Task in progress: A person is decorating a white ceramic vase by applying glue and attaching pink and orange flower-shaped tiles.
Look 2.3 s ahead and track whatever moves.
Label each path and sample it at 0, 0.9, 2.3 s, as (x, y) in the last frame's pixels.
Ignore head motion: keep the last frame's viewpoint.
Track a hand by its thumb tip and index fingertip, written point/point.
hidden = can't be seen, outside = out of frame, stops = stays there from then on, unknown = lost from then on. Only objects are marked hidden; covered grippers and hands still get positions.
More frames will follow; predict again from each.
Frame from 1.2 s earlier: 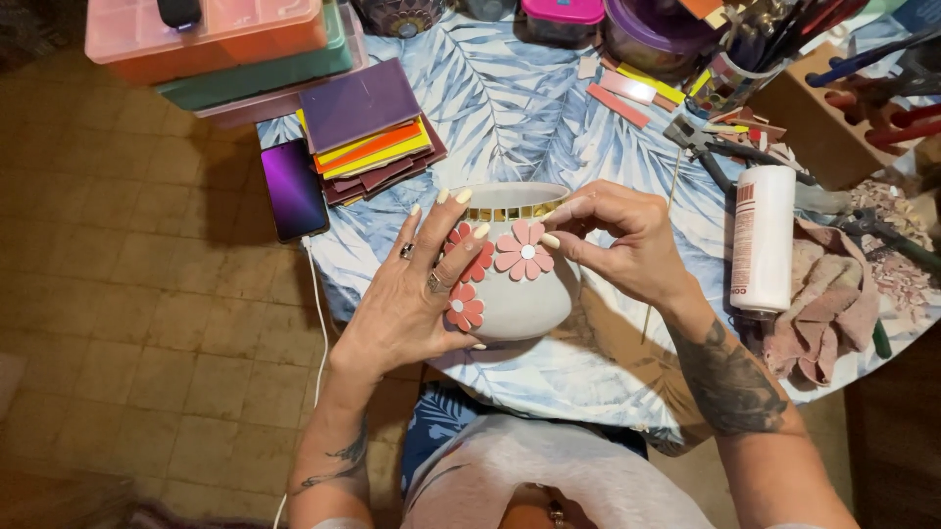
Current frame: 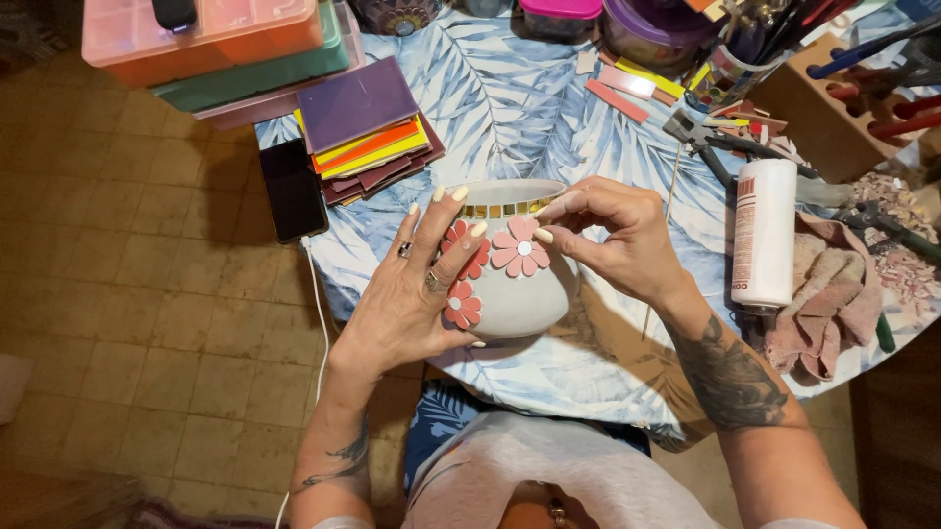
small pink petal tile: (535, 225) (638, 197) (561, 222)
right hand: (540, 230)/(541, 220) (646, 204)/(641, 192) (550, 228)/(560, 228)

